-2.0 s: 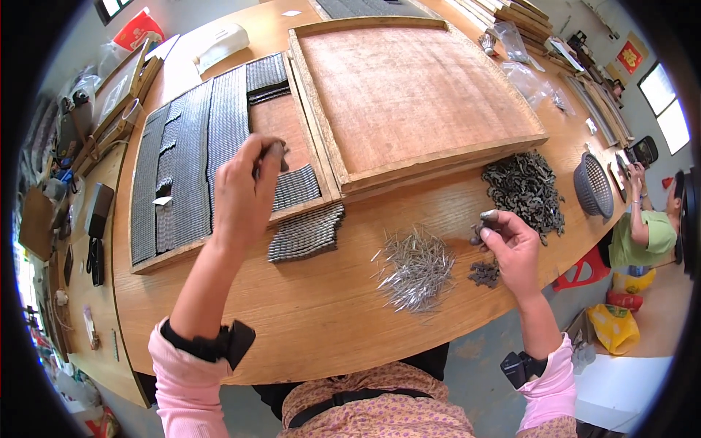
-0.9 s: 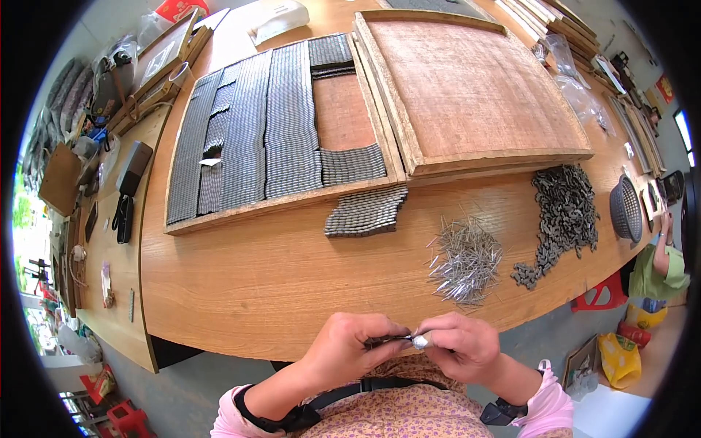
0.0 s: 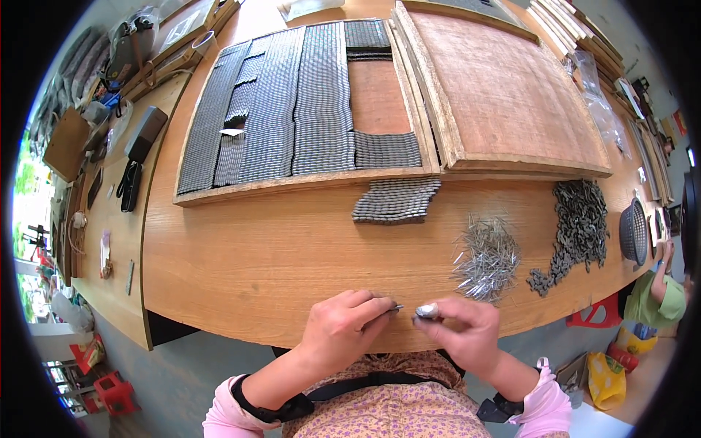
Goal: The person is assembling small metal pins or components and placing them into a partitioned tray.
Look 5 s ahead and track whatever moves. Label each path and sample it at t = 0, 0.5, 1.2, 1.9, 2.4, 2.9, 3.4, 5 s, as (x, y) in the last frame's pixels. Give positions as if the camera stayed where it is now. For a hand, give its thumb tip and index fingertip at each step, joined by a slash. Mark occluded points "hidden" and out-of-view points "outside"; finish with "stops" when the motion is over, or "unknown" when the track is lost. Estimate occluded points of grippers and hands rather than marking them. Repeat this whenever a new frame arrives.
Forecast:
dark metal link strip: (381, 313) (393, 307) (398, 242) (405, 236) (409, 239) (398, 249) (359, 289) (381, 304)
left hand: (389, 314)/(390, 305) (388, 316)/(393, 301) (379, 253)/(383, 242) (397, 230)/(401, 214) (386, 256)/(397, 238) (391, 264)/(393, 247) (383, 290)/(390, 279) (382, 306)/(385, 296)
right hand: (417, 329)/(420, 316) (409, 306)/(408, 300) (425, 253)/(423, 243) (446, 240)/(451, 230) (441, 246)/(436, 234) (422, 256)/(413, 239) (416, 272)/(417, 243) (412, 319)/(408, 308)

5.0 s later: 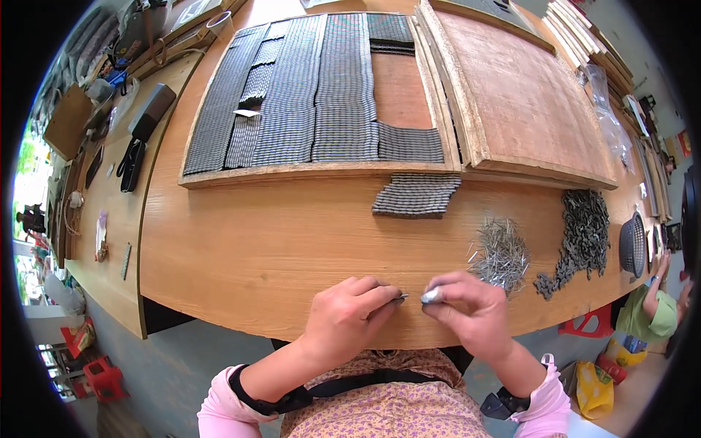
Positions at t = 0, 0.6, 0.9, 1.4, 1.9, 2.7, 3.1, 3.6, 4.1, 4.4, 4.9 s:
dark metal link strip: (392, 299) (396, 297) (387, 302) (406, 291) (414, 235) hidden hidden hidden hidden hidden hidden
dark metal link strip: hidden hidden hidden hidden hidden hidden (405, 124) (414, 158) (416, 296) (391, 297) (393, 298)
left hand: (393, 302)/(397, 291) (395, 303)/(396, 294) (391, 305)/(399, 290) (419, 294)/(427, 282) (390, 241)/(391, 230) (419, 131)/(419, 121) (416, 130)/(413, 123) (430, 164)/(429, 166) (433, 301)/(435, 294) (408, 298)/(410, 291) (402, 297)/(405, 288)
right hand: (423, 316)/(421, 304) (412, 300)/(412, 290) (417, 310)/(410, 300) (436, 296)/(433, 283) (448, 244)/(447, 238) (560, 230)/(560, 220) (543, 240)/(550, 222) (534, 240)/(538, 218) (450, 304)/(457, 284) (465, 285)/(472, 260) (434, 347)/(434, 337)

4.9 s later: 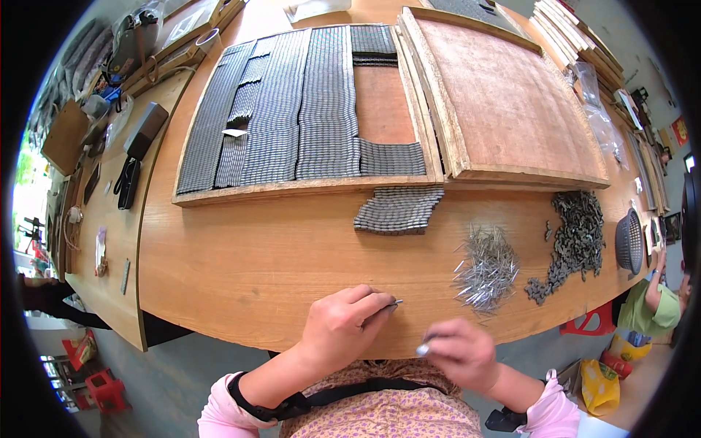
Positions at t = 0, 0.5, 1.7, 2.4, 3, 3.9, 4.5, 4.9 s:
dark metal link strip: (379, 310) (391, 304) (396, 274) hidden hidden hidden hidden hidden
dark metal link strip: hidden hidden hidden hidden (374, 116) (418, 313) (398, 310) (378, 300)
left hand: (388, 309)/(391, 299) (387, 312)/(393, 300) (383, 282)/(388, 269) (403, 152)/(404, 135) (389, 126)/(391, 116) (433, 320)/(435, 313) (416, 318)/(419, 310) (386, 300)/(389, 289)
right hand: (423, 356)/(421, 347) (409, 305)/(404, 291) (429, 287)/(421, 277) (493, 274)/(498, 266) (543, 234)/(546, 219) (451, 311)/(453, 294) (451, 306)/(454, 286) (421, 355)/(419, 326)

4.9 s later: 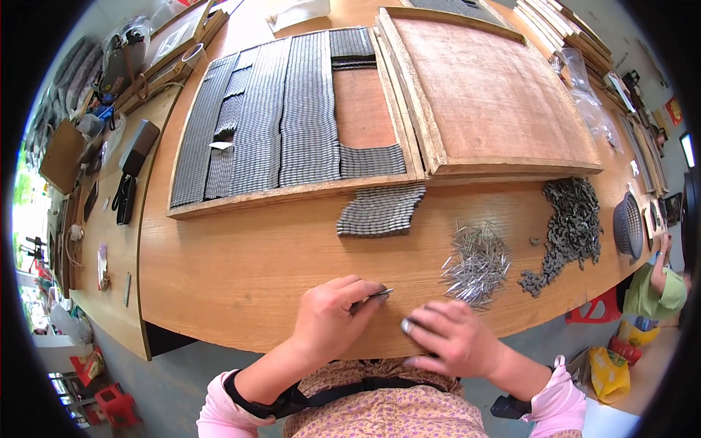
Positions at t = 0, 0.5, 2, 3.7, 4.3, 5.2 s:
dark metal link strip: (369, 299) (382, 298) (388, 294) hidden hidden hidden
dark metal link strip: hidden hidden hidden hidden (372, 139) (392, 311)
left hand: (377, 299)/(379, 288) (382, 301)/(385, 292) (382, 306)/(387, 292) (380, 149)/(383, 130) (383, 148)/(380, 140) (410, 314)/(414, 306)
right hand: (415, 353)/(412, 324) (421, 322)/(424, 311) (405, 298)/(395, 282) (535, 248)/(535, 234) (508, 259)/(516, 243) (427, 320)/(430, 307)

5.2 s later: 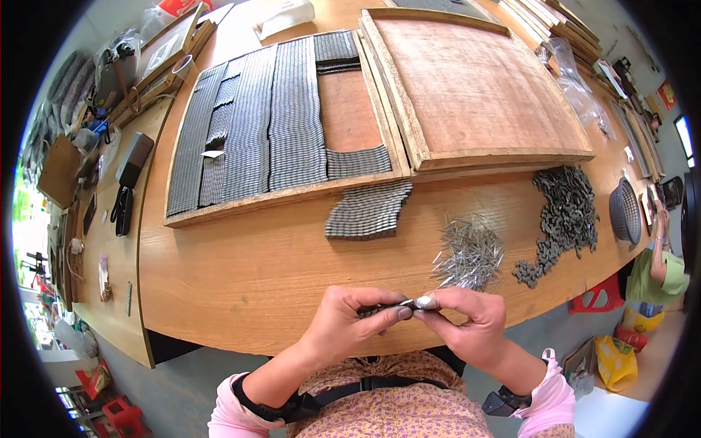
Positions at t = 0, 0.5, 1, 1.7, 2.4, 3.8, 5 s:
dark metal link strip: (384, 308) (361, 305) (373, 301) (377, 303) (367, 288) hidden hidden
dark metal link strip: hidden hidden hidden hidden hidden (340, 212) (368, 320)
left hand: (402, 310)/(407, 302) (370, 302)/(372, 292) (373, 306)/(375, 294) (373, 312)/(379, 297) (377, 295)/(384, 281) (357, 209)/(362, 199) (380, 321)/(381, 312)
right hand: (419, 316)/(422, 302) (411, 351)/(409, 318) (394, 294)/(395, 283) (394, 311)/(388, 303) (400, 298)/(395, 290) (522, 240)/(525, 222) (441, 284)/(443, 263)

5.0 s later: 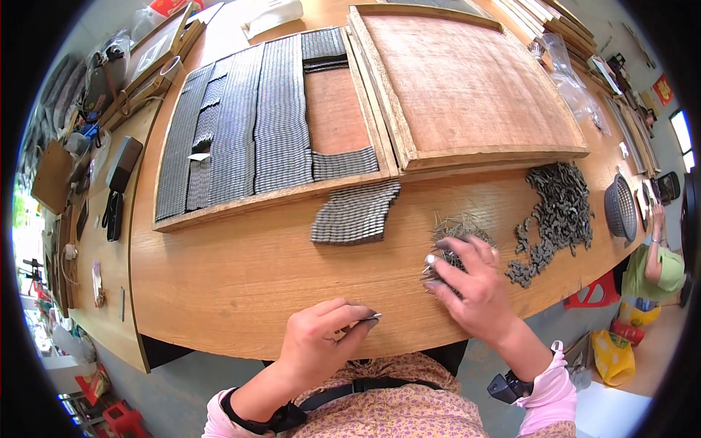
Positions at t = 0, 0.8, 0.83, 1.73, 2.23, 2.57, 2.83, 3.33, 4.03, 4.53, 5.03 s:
dark metal link strip: (357, 323) (359, 317) (359, 317) (348, 320) (356, 244) hidden hidden hidden hidden hidden hidden
dark metal link strip: hidden hidden hidden hidden hidden hidden (344, 143) (366, 280) (405, 321) (398, 328) (382, 330)
left hand: (369, 324)/(371, 315) (361, 321)/(362, 311) (360, 321)/(361, 311) (361, 321)/(365, 304) (326, 247)/(330, 227) (359, 156)/(363, 135) (355, 147)/(354, 140) (386, 282)/(390, 270) (399, 328)/(404, 315) (386, 332)/(393, 321) (394, 333)/(397, 322)
right hand: (432, 286)/(434, 264) (402, 343)/(404, 332) (398, 337)/(400, 326) (384, 322)/(375, 316) (391, 248)/(390, 238) (497, 242)/(498, 229) (522, 235)/(523, 221) (501, 255)/(506, 236) (424, 329)/(427, 323) (415, 334)/(417, 324) (416, 337)/(418, 326)

